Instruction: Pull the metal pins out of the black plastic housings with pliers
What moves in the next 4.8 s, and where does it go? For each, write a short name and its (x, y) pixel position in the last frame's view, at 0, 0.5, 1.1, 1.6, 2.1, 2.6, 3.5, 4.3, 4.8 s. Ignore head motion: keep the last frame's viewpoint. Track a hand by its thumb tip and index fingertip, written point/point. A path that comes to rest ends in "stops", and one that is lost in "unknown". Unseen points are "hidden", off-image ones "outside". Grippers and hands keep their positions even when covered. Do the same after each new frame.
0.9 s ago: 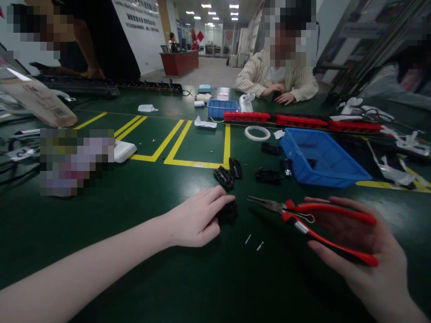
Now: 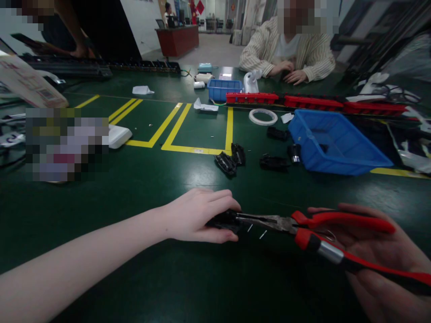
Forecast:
red-handled needle-nose pliers: (307, 231) (305, 230) (305, 231) (306, 229) (306, 232) (303, 226) (313, 211) (300, 213) (289, 200)
black plastic housing: (226, 220) (225, 221) (226, 222) (226, 221) (225, 220) (225, 216) (228, 213) (225, 211) (223, 214)
left hand: (239, 239)/(238, 213) (239, 242)/(239, 217) (239, 243)/(240, 216) (238, 241)/(241, 215) (237, 245)/(241, 216) (240, 238)/(240, 216) (234, 230)/(240, 205) (236, 228)/(239, 195) (229, 246)/(249, 193)
right hand: (339, 255)/(340, 210) (339, 257)/(338, 212) (336, 250)/(334, 211) (333, 250)/(336, 212) (338, 259)/(340, 216) (331, 244)/(334, 208) (330, 245)/(372, 197) (311, 249)/(350, 197) (303, 221)/(305, 190)

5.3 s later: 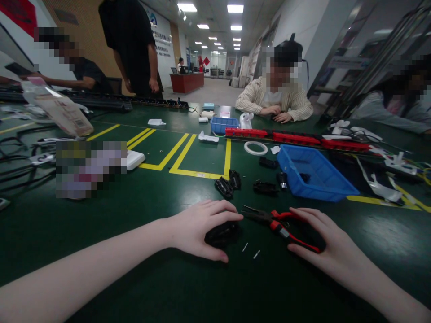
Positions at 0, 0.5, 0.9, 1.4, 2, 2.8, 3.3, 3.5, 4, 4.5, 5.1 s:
red-handled needle-nose pliers: (280, 223) (280, 223) (286, 226) (293, 234) (283, 244) (279, 246) (277, 245) (277, 246) (279, 250) (280, 245) (278, 246)
black plastic housing: (222, 232) (221, 234) (222, 231) (221, 236) (220, 236) (222, 236) (221, 235) (221, 237) (220, 240) (222, 243) (223, 243)
left hand: (226, 266)/(245, 219) (227, 262)/(244, 222) (223, 267)/(244, 211) (224, 264)/(247, 221) (212, 263)/(238, 204) (217, 264)/(236, 220) (218, 266)/(240, 214) (221, 266)/(242, 220) (224, 276)/(241, 223) (223, 274)/(243, 220) (221, 271)/(243, 222)
right hand: (291, 242)/(289, 211) (282, 243)/(284, 208) (286, 237)/(291, 214) (295, 249)/(301, 220) (289, 261)/(291, 229) (284, 263)/(283, 236) (282, 263)/(281, 236) (283, 264)/(282, 236) (285, 265)/(285, 238) (285, 259)/(285, 232) (282, 258)/(285, 233)

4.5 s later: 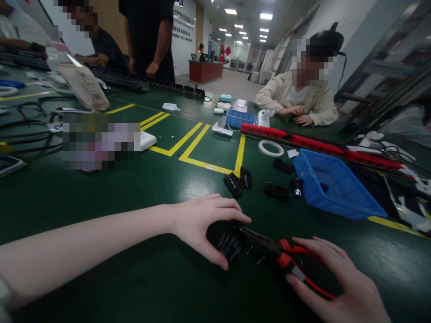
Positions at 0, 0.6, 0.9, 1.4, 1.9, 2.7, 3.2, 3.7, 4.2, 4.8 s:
red-handled needle-nose pliers: (288, 255) (287, 256) (286, 256) (286, 259) (294, 268) (294, 272) (290, 267) (306, 251) (304, 231) (301, 237)
black plastic housing: (228, 241) (229, 242) (225, 242) (225, 241) (232, 255) (229, 256) (231, 258) (245, 248) (263, 244) (261, 246)
left hand: (226, 275)/(253, 222) (224, 271)/(253, 224) (223, 270)/(255, 222) (222, 274)/(244, 230) (231, 310)/(261, 233) outside/(252, 249) outside/(251, 253) (265, 303)/(265, 244) (284, 292)/(282, 242) (263, 283)/(280, 240)
right hand: (291, 270)/(296, 242) (290, 270)/(297, 244) (289, 270)/(294, 244) (290, 274)/(294, 247) (300, 282)/(299, 252) (298, 286)/(299, 256) (296, 280)/(290, 248) (305, 248)/(299, 229) (297, 222)/(297, 215) (292, 230)/(293, 222)

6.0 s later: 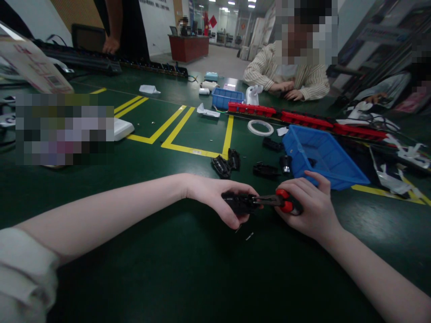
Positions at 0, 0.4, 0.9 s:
left hand: (237, 233)/(261, 210) (241, 235)/(262, 210) (258, 182)/(262, 192)

